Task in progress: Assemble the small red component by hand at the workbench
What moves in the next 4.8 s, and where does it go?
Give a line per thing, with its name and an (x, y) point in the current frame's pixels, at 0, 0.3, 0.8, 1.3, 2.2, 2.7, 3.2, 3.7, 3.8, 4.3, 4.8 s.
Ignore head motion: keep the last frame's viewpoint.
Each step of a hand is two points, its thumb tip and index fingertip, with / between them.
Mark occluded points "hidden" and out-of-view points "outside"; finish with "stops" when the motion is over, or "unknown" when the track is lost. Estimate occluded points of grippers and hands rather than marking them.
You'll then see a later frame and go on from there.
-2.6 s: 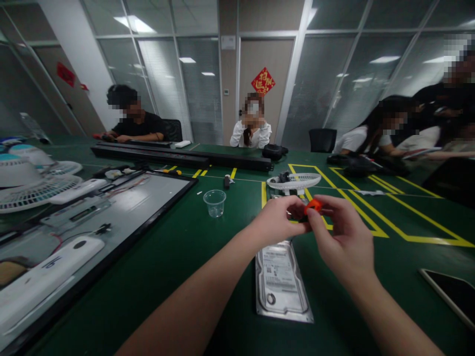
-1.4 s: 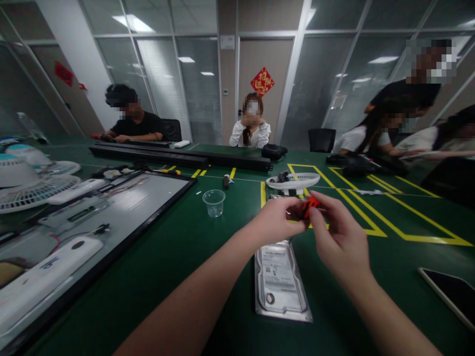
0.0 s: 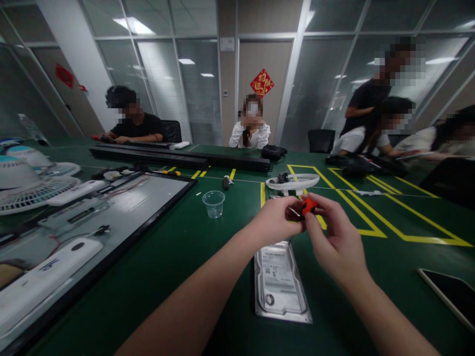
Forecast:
right hand: (306, 215)/(306, 196) (286, 228)/(304, 197) (290, 226)/(303, 193) (305, 214)/(311, 198) (304, 213)/(306, 198) (304, 215)/(307, 198) (307, 213)/(308, 196) (309, 213)/(307, 194) (309, 213)/(308, 195) (305, 213)/(307, 198) (305, 212)/(307, 198)

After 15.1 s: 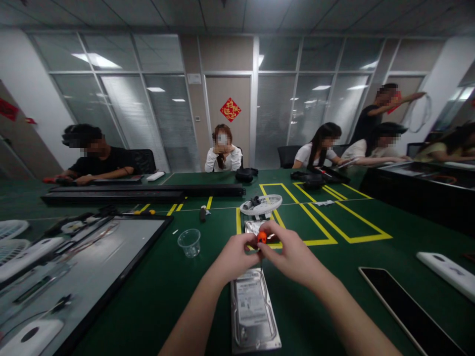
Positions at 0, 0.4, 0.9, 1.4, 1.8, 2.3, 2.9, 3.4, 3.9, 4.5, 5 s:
red and black screwdriver: (262, 238) (265, 235) (266, 237) (268, 236) (267, 234) (267, 236) (268, 237) (269, 235) (271, 233) (268, 235) (268, 237)
right hand: (262, 243)/(258, 237) (257, 243)/(265, 242) (260, 243)/(264, 243) (264, 242)/(268, 241) (261, 240)/(266, 239) (263, 244)/(267, 241) (268, 241)/(264, 243) (265, 241)/(268, 241) (266, 238)/(272, 238) (269, 240)/(263, 238) (269, 241)/(263, 240)

